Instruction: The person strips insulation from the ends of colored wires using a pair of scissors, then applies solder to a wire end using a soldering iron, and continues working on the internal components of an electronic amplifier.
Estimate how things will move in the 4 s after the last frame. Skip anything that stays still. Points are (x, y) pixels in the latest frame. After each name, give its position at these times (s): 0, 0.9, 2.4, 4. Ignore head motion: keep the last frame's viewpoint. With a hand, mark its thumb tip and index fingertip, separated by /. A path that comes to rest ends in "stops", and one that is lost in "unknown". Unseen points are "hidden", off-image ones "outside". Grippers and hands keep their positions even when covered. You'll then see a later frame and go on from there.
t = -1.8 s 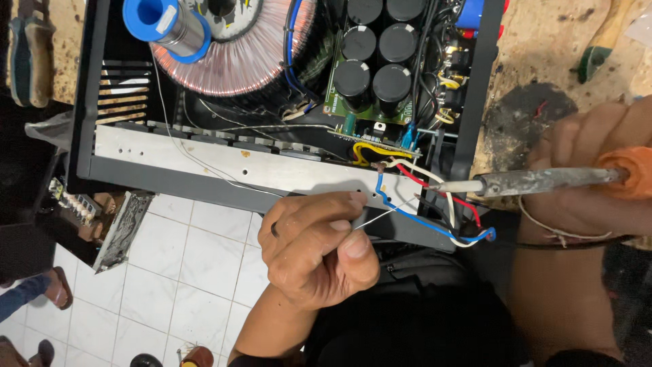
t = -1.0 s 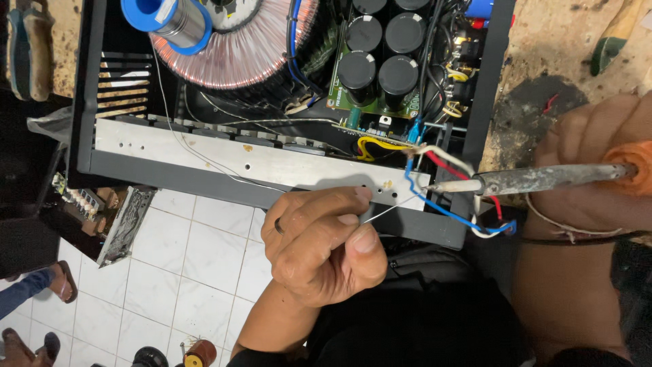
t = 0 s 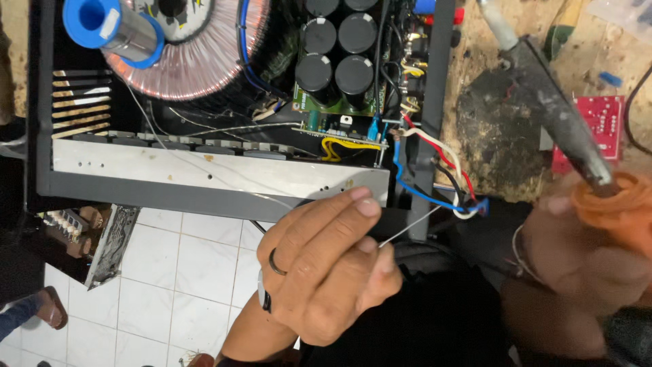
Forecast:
orange-handled soldering iron: (586, 158) (550, 115) (532, 189) (541, 288)
strand of solder wire: (382, 245) (433, 188) (358, 236) (336, 254)
cable with red, blue, white and black wires: (450, 183) (507, 165) (416, 322) (423, 313)
left hand: (385, 254)/(365, 247) (430, 199)/(412, 191) (355, 252)/(354, 248) (319, 260)/(318, 253)
right hand: (598, 205)/(610, 209) (481, 168)/(507, 150) (444, 247)/(442, 229) (537, 321)/(602, 324)

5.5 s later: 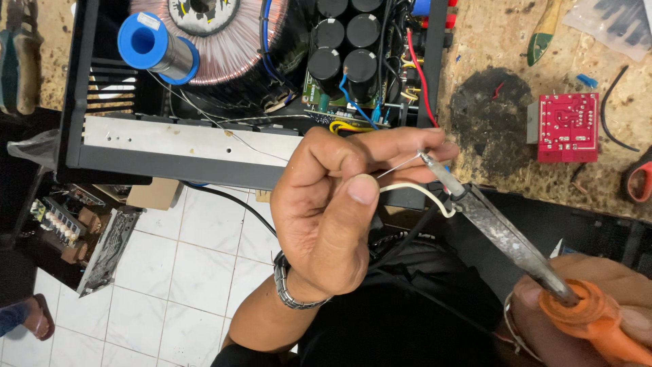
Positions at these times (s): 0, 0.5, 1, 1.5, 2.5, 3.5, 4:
orange-handled soldering iron: (545, 277) (545, 278) (548, 277) (548, 278) (555, 280) (601, 208) (509, 24)
strand of solder wire: (377, 177) (376, 178) (382, 176) (384, 176) (389, 169) (398, 173) (382, 203)
cable with red, blue, white and black wires: (443, 178) (440, 180) (440, 184) (441, 185) (436, 182) (447, 183) (454, 193)
left hand: (364, 176)/(358, 188) (364, 177)/(358, 187) (369, 176)/(364, 186) (372, 175)/(369, 185) (382, 174)/(370, 180) (385, 182)/(374, 184) (369, 206)/(358, 205)
right hand: (533, 297)/(638, 353) (551, 285)/(553, 278) (544, 294)/(612, 328) (534, 287)/(608, 329) (545, 289)/(647, 347) outside/(609, 277) (432, 113)/(490, 77)

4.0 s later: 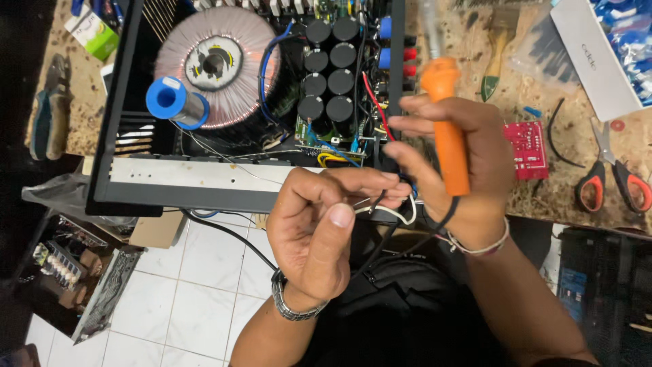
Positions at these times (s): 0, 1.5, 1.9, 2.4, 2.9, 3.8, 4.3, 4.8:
orange-handled soldering iron: (438, 76) (555, 282) (537, 271) (531, 276) (533, 272) (530, 268) stops
strand of solder wire: (354, 207) (381, 192) (385, 190) (385, 190) (388, 191) (391, 188) (394, 187) (398, 186)
cable with red, blue, white and black wires: (405, 196) (407, 190) (409, 183) stops
left hand: (343, 208)/(337, 211) (371, 197)/(367, 193) (375, 194)/(365, 196) (377, 191)/(367, 196) (381, 194)/(373, 196) (386, 193)/(378, 192) (389, 195)/(386, 190) (392, 191)/(390, 186)
right hand: (394, 141)/(431, 112) (580, 270)/(580, 293) (546, 256)/(539, 277) (551, 256)/(535, 276) (556, 248)/(537, 283) (553, 252)/(541, 284) (549, 257)/(539, 280) (541, 255)/(534, 274)

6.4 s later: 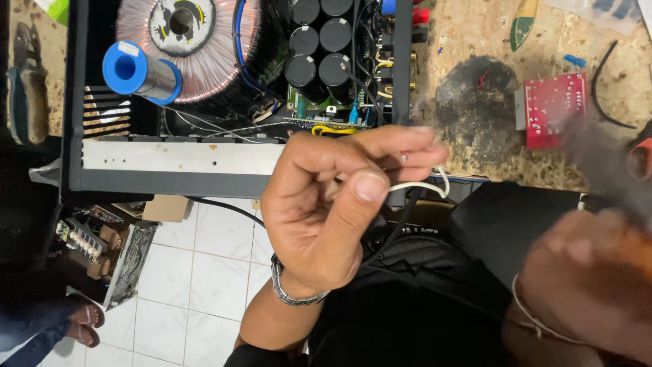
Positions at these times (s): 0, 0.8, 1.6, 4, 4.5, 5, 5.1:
orange-handled soldering iron: (616, 194) (496, 68) (540, 62) (554, 279) (556, 280) (562, 280) (616, 255)
strand of solder wire: (385, 175) (374, 162) (350, 176) (388, 157) stops
cable with red, blue, white and black wires: (423, 179) (408, 181) (420, 174) (445, 170) (441, 168) (441, 176) (440, 176)
left hand: (375, 180)/(370, 175) (363, 173)/(357, 167) (341, 190)/(339, 179) (376, 157)/(374, 165) (375, 154)/(380, 163) (379, 161)/(387, 171) (375, 159)/(383, 172)
right hand: outside/(629, 239) (409, 153)/(473, 128) (425, 144)/(514, 122) (548, 283)/(546, 293) (556, 260)/(563, 315) (551, 313)/(561, 290) (571, 355)/(563, 297)

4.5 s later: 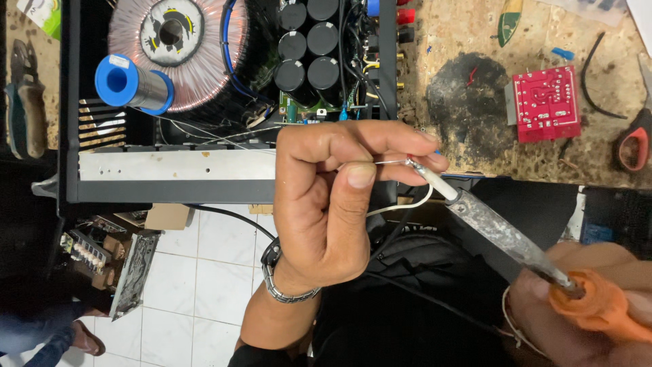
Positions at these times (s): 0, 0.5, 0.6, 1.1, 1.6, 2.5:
orange-handled soldering iron: (555, 277) (562, 278) (613, 251) (471, 111) (598, 1) outside
strand of solder wire: (377, 163) (381, 170) (378, 167) (394, 178) (390, 192) (394, 181)
cable with red, blue, white and black wires: (428, 173) (428, 181) (426, 182) (432, 200) (487, 150) (487, 150)
small red circuit board: (545, 104) (545, 104) (545, 104) (545, 104) (545, 104) (591, 118)
left hand: (360, 163)/(367, 171) (364, 170)/(374, 178) (360, 168)/(371, 179) (376, 182)/(366, 177) (389, 199)/(356, 189) (388, 185)/(376, 192)
right hand: (554, 257)/(563, 312) (551, 311)/(561, 287) (572, 353)/(562, 294) (420, 172)/(460, 172) (519, 61)/(553, 40) (566, 133)/(622, 137)

